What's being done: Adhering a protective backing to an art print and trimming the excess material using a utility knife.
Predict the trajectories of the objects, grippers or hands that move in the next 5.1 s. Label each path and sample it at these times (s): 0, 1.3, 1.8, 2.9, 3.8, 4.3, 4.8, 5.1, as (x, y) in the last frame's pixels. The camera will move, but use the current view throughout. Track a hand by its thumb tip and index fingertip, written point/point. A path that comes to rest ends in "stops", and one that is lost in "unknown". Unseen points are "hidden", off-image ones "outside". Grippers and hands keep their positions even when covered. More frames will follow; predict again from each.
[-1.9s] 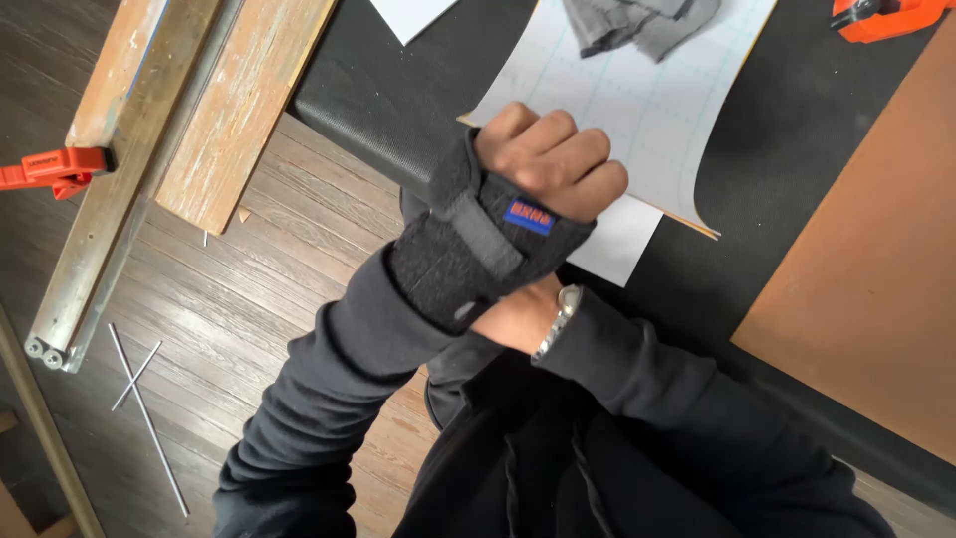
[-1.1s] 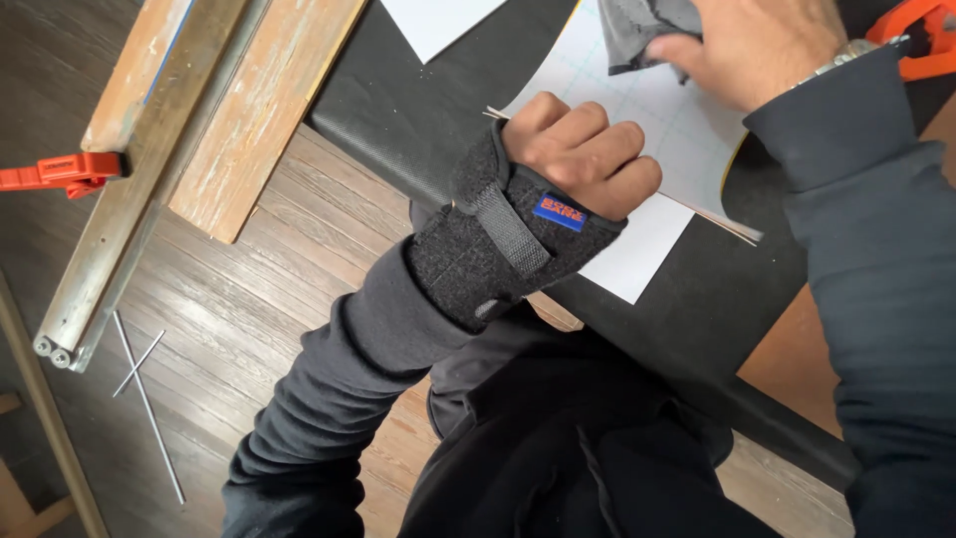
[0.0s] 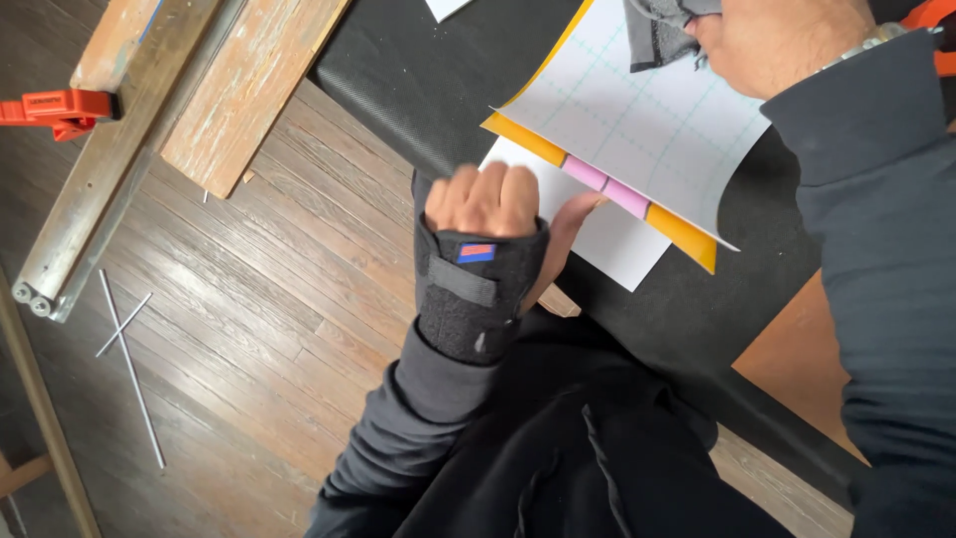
gray cloth: (660, 30) (665, 31) (609, 60) (572, 135) (540, 189) (583, 302) (931, 342) (934, 363)
white grid-printed backing paper: (635, 127) (647, 117) (636, 135) (616, 184) (614, 182) (605, 195) (418, 139) (768, 177)
yellow and pink art print: (605, 182) (609, 170) (618, 218) (763, 115) stops
left hand: (597, 198)/(518, 213) (625, 180)/(547, 220) (617, 194)/(555, 208) (575, 243)/(573, 213) (487, 254)/(510, 247) (467, 293)/(485, 271) (328, 259)/(309, 233) (543, 234)/(544, 220)
right hand: (695, 24)/(732, 12) (701, 19)/(728, 2) (642, 83)/(652, 38) (607, 161)/(597, 110) (581, 207)/(558, 167) (600, 332)/(576, 291) (925, 364)/(914, 321) (893, 374)/(899, 340)

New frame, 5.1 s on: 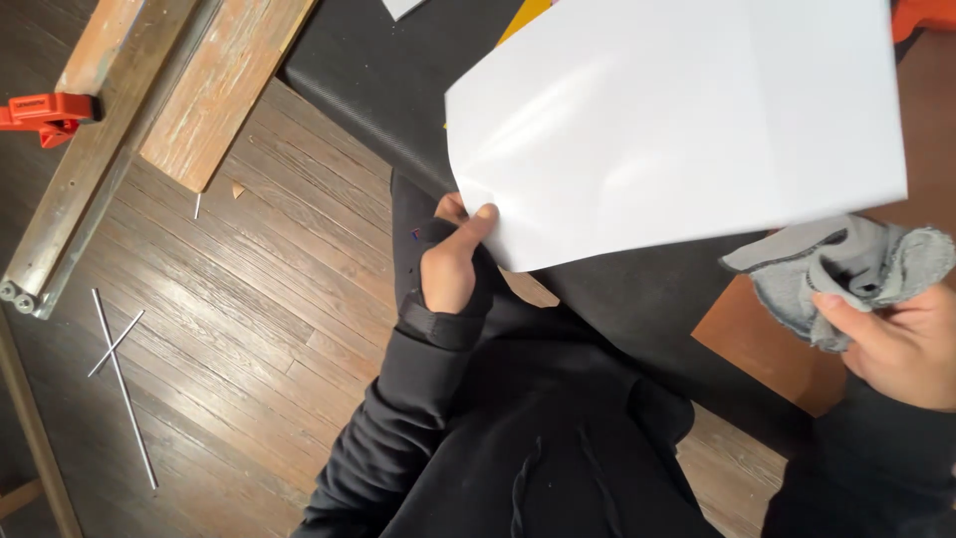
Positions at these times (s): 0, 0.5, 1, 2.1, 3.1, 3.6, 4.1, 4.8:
gray cloth: (844, 272) (806, 274) (801, 278) (808, 278) (815, 150) (486, 18) outside hidden
white grid-printed backing paper: (672, 127) (530, 101) hidden (581, 108) (585, 96) (598, 44) (586, 61) (586, 61)
left hand: (481, 208)/(483, 197) (445, 137)/(443, 111) unknown
right hand: (823, 297)/(821, 264) (791, 300)/(797, 266) (787, 302)/(795, 262) (797, 301)/(810, 260) (819, 184)/(811, 154) (529, 61)/(482, 19) outside outside

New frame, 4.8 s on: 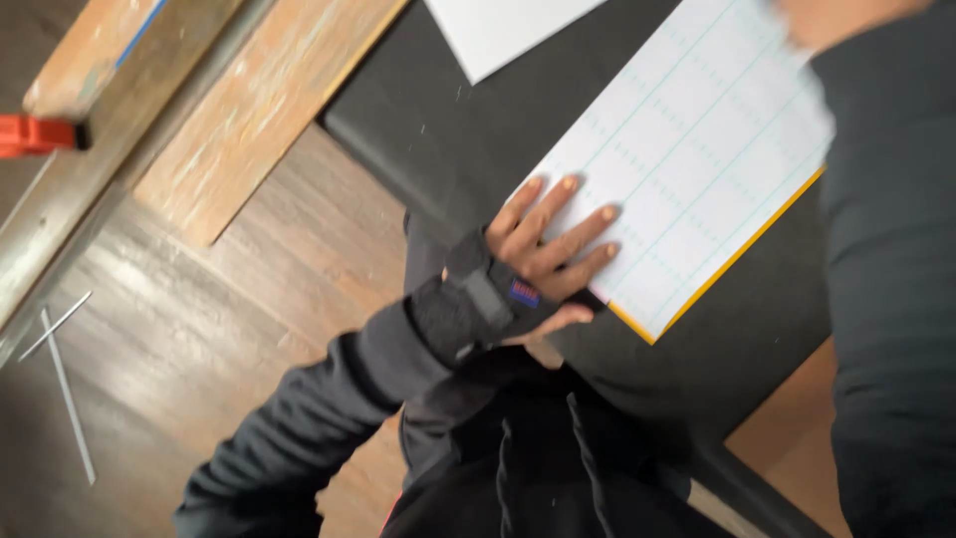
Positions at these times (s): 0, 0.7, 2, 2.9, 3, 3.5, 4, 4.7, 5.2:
gray cloth: hidden hidden (693, 281) (932, 333) (911, 330) (795, 181) (792, 176) (930, 99) (860, 33)
white grid-printed backing paper: (687, 164) (687, 164) (687, 164) (701, 208) (708, 210) (719, 179) stops
left hand: (595, 321)/(609, 243) (597, 330)/(617, 254) (601, 348)/(631, 279) (627, 303)/(644, 284) (628, 302)/(645, 285) (633, 298)/(647, 284) (621, 293)/(645, 279) (630, 296)/(648, 284) (638, 292)/(651, 281)

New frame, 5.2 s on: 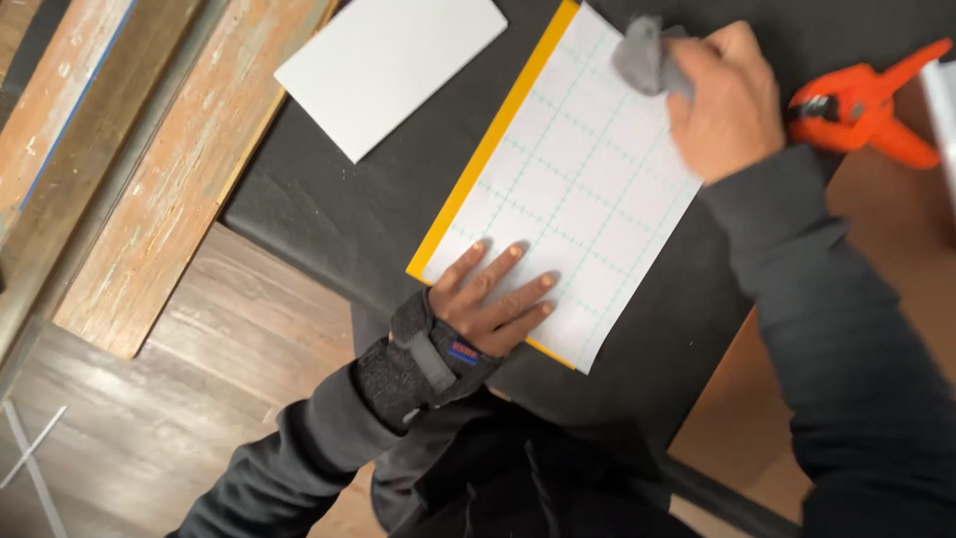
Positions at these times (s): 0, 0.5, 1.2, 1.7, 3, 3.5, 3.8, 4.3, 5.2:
gray cloth: (648, 57) (550, 168) (499, 146) (682, 111) outside outside outside (691, 537) (585, 367)
white grid-printed backing paper: (575, 187) (575, 187) (575, 187) (575, 187) (559, 380) (544, 430) (553, 365) (567, 338) (536, 311)
yellow and pink art print: (493, 142) (493, 142) (493, 142) (493, 142) (491, 470) (531, 536) (614, 459) (641, 408) (646, 302)
left hand: (533, 314)/(542, 301) (528, 319)/(543, 302) (527, 315)/(537, 304) (530, 370)/(541, 305) (409, 375)/(387, 343) (400, 485)/(409, 465) (438, 486)/(443, 430) (529, 440)/(533, 424) (525, 379)/(527, 371)
right hand: (679, 104)/(665, 57) (578, 204)/(552, 158) (537, 175)/(502, 136) (705, 83)/(694, 65) outside/(626, 528) outside outside outside (616, 397)/(605, 354)

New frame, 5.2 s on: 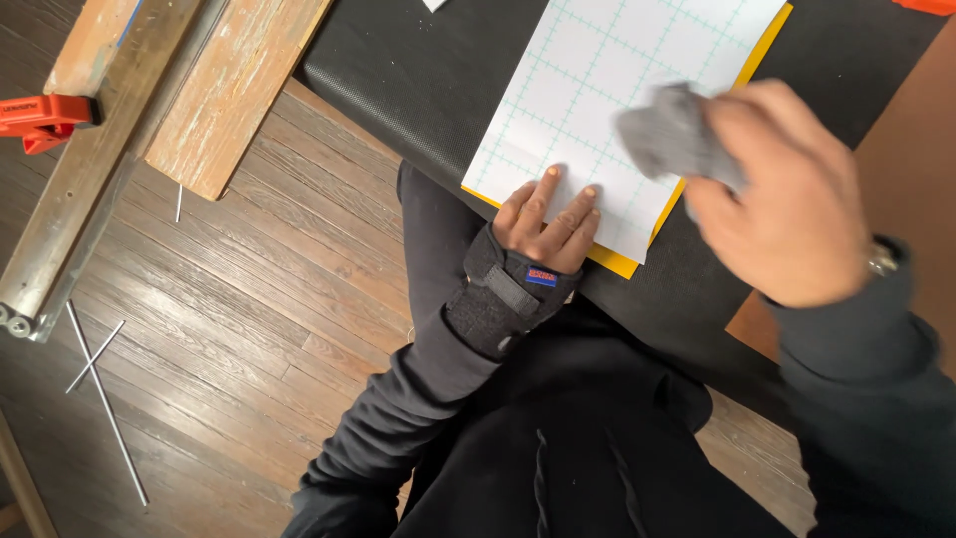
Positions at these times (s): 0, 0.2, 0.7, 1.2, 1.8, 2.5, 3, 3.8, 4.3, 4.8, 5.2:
gray cloth: (672, 134) (546, 122) (575, 10) (521, 76) (598, 5) outside outside outside (615, 130) (669, 98) (711, 73)
white grid-printed backing paper: (612, 105) (633, 62) (633, 62) (633, 62) (633, 62) (633, 62) (633, 62) (633, 62) (641, 70) (666, 85) (666, 85)
yellow and pink art print: (747, 75) (558, 46) stops
left hand: (585, 214)/(588, 206) (581, 211)/(588, 199) (596, 231)/(602, 218) (597, 213)/(603, 197) (594, 213)/(600, 200) (592, 221)/(598, 206) (596, 224)/(604, 213) (596, 222)/(607, 212) (600, 247)/(619, 223) (605, 255)/(620, 240) (602, 268)/(623, 250)
right hand: (703, 172)/(701, 107) (602, 143)/(553, 92) (603, 39)/outside (573, 91)/(552, 75) unknown

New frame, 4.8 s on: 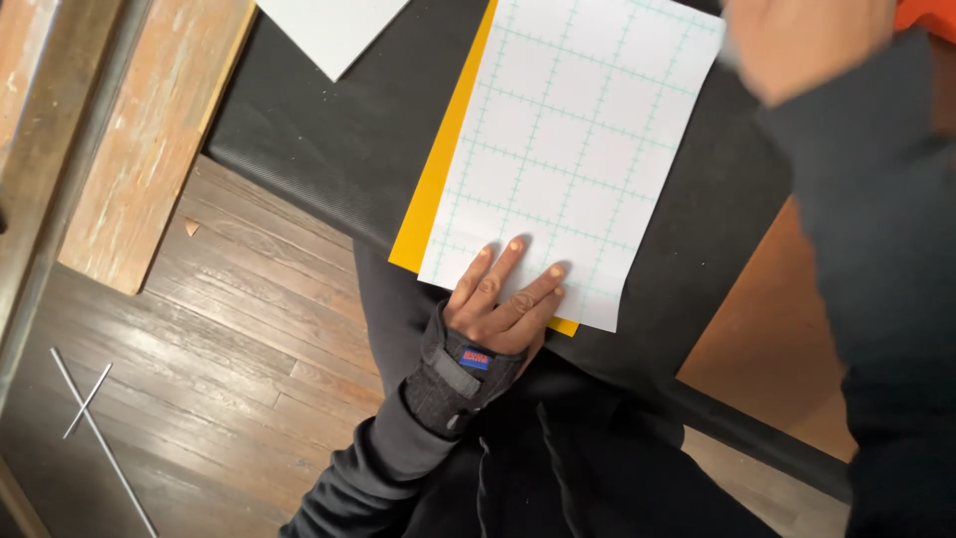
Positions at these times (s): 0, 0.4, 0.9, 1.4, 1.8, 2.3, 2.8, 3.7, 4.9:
gray cloth: (585, 154) (624, 122) (596, 250) (720, 58) (613, 214) (761, 4) outside hidden outside
left hand: (548, 302)/(560, 287) (546, 316)/(564, 298) (552, 310)/(570, 292) (551, 305)/(566, 291) (556, 308)/(572, 287) (556, 298)/(570, 280) (555, 300)/(569, 281) (563, 292)/(570, 272) (563, 284)/(567, 275)
right hand: (695, 12)/(694, 5) (655, 151)/(650, 127) (632, 253)/(614, 221) (728, 68)/(749, 47) (640, 241)/(627, 201) (765, 12)/outside (677, 7)/outside unknown

